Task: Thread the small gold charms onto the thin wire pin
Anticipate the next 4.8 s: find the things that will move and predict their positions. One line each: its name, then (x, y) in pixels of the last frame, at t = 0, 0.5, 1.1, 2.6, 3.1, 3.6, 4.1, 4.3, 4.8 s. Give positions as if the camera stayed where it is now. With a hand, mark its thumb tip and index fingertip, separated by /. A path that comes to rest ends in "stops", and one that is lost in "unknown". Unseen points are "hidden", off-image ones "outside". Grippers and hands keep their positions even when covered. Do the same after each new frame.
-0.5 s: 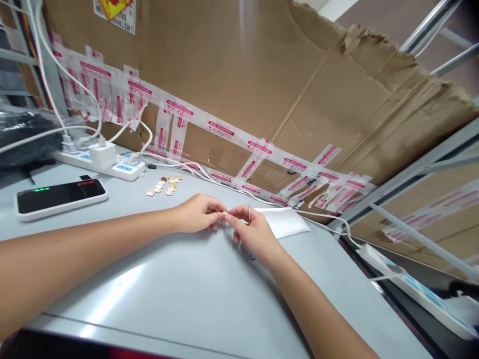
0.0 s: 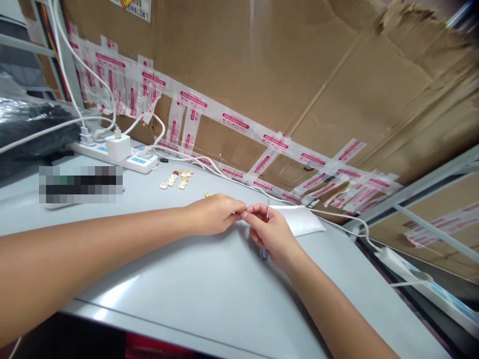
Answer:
left hand: (240, 215)/(242, 223) (235, 216)/(234, 218) (231, 218)/(235, 220) (235, 220)/(235, 215) (236, 228)/(237, 210) (238, 227)/(238, 208) (230, 212)/(224, 194) (225, 211)/(221, 192) (223, 210)/(221, 192)
right hand: (241, 212)/(247, 215) (240, 216)/(246, 218) (242, 216)/(246, 220) (282, 221)/(276, 220) (268, 220)/(270, 221) (252, 208)/(254, 192) (227, 215)/(233, 198) (222, 222)/(228, 198) unknown

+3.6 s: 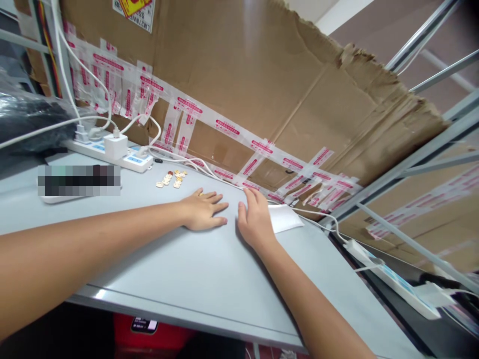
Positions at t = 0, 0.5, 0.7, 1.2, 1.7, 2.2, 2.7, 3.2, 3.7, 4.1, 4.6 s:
thin metal pin tool with purple handle: hidden hidden hidden hidden hidden (268, 233) (259, 229) (247, 211) (251, 209) (253, 214) (250, 211)
small gold charm: hidden hidden hidden hidden hidden hidden hidden (226, 191) (233, 198) (240, 201) hidden
left hand: (230, 221)/(230, 206) (223, 208)/(217, 193) (218, 208)/(214, 191) (217, 207)/(214, 191) (216, 207)/(213, 191) (199, 204)/(208, 201) (218, 198)/(221, 200) (233, 193)/(230, 190) (237, 199)/(236, 194) (242, 207)/(242, 203) (240, 195)/(237, 198)
right hand: (242, 204)/(244, 190) (220, 211)/(225, 197) (216, 217)/(220, 197) unknown

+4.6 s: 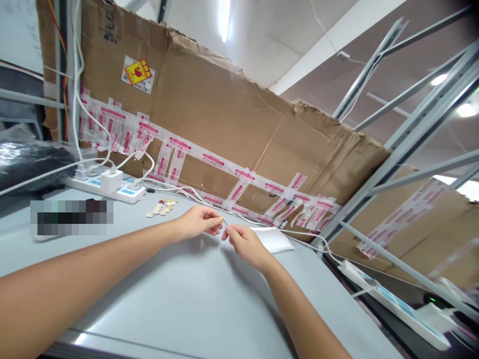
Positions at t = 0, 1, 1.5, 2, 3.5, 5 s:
thin metal pin tool with purple handle: (237, 237) hidden hidden hidden hidden (238, 253)
left hand: (225, 222)/(224, 225) (222, 229)/(222, 235) (221, 227)/(219, 236) (221, 227)/(222, 233) (223, 227)/(222, 232) (222, 227)/(219, 229)
right hand: (228, 227)/(225, 241) (227, 236)/(222, 248) (226, 234)/(216, 235) unknown

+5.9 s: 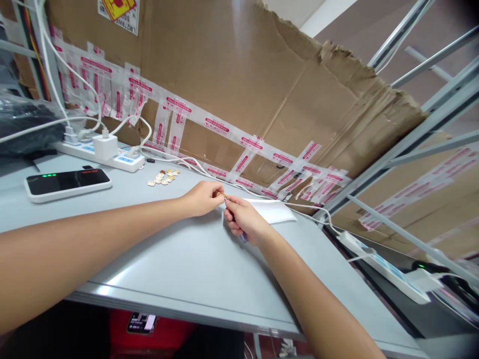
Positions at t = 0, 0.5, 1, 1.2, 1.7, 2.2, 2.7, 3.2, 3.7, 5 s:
thin metal pin tool with purple handle: (238, 222) (242, 213) (240, 210) (241, 209) (242, 208) (242, 208) (240, 209) (244, 210) stops
left hand: (222, 198)/(221, 201) (230, 202)/(224, 206) (216, 205)/(216, 206) (212, 199)/(210, 205) (211, 209)/(211, 210) (211, 211)/(211, 214) (208, 215)/(203, 217) (215, 212)/(213, 214) (228, 202)/(219, 206) (228, 201)/(216, 206)
right hand: (223, 203)/(223, 204) (227, 197)/(230, 205) (228, 203)/(232, 209) (229, 204)/(232, 209) (232, 203)/(230, 204) (232, 203)/(229, 205) (230, 204)/(228, 206) (227, 199)/(228, 200) stops

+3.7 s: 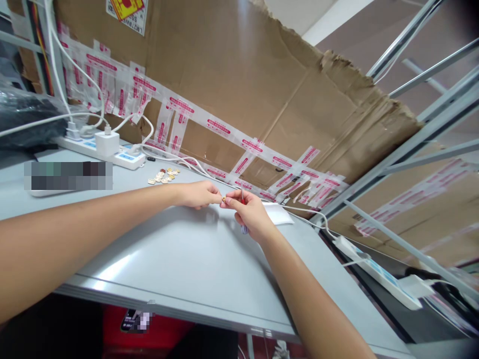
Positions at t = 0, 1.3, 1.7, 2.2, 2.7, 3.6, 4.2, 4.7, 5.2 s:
small gold charm: (223, 197) (222, 200) (223, 199) (224, 198) (224, 197) (226, 194) (228, 189) stops
left hand: (227, 202)/(218, 206) (227, 201)/(215, 206) (228, 201)/(216, 206) (227, 200)/(217, 206) (225, 201)/(218, 205) (228, 197)/(220, 200) (229, 194)/(224, 197) stops
right hand: (224, 199)/(228, 199) (224, 200)/(227, 201) (225, 200)/(228, 201) (222, 201)/(227, 201) (224, 199)/(229, 199) (226, 197)/(230, 196) (230, 192)/(233, 192) stops

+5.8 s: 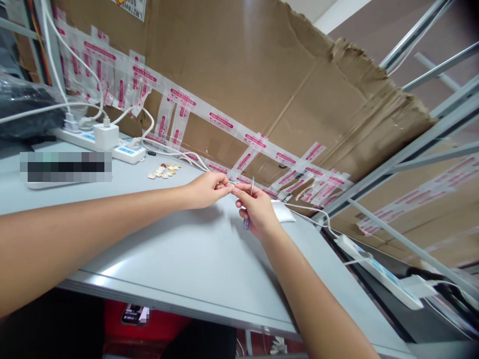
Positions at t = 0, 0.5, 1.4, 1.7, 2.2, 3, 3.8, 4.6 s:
small gold charm: (231, 186) hidden hidden (224, 189) (230, 188) (230, 187) (231, 186) (226, 195)
left hand: (234, 190)/(226, 193) (233, 192)/(226, 191) (224, 190)/(226, 184) (226, 195)/(226, 192) (228, 195)/(231, 195) (231, 196)/(236, 186) (233, 195)/(236, 187) (222, 192)/(233, 196)
right hand: (232, 190)/(236, 189) (235, 191)/(238, 190) (237, 189)/(242, 186) (236, 189)/(239, 184) (232, 189)/(236, 189) (233, 189)/(233, 188) (234, 187)/(235, 188) (225, 200)/(232, 198)

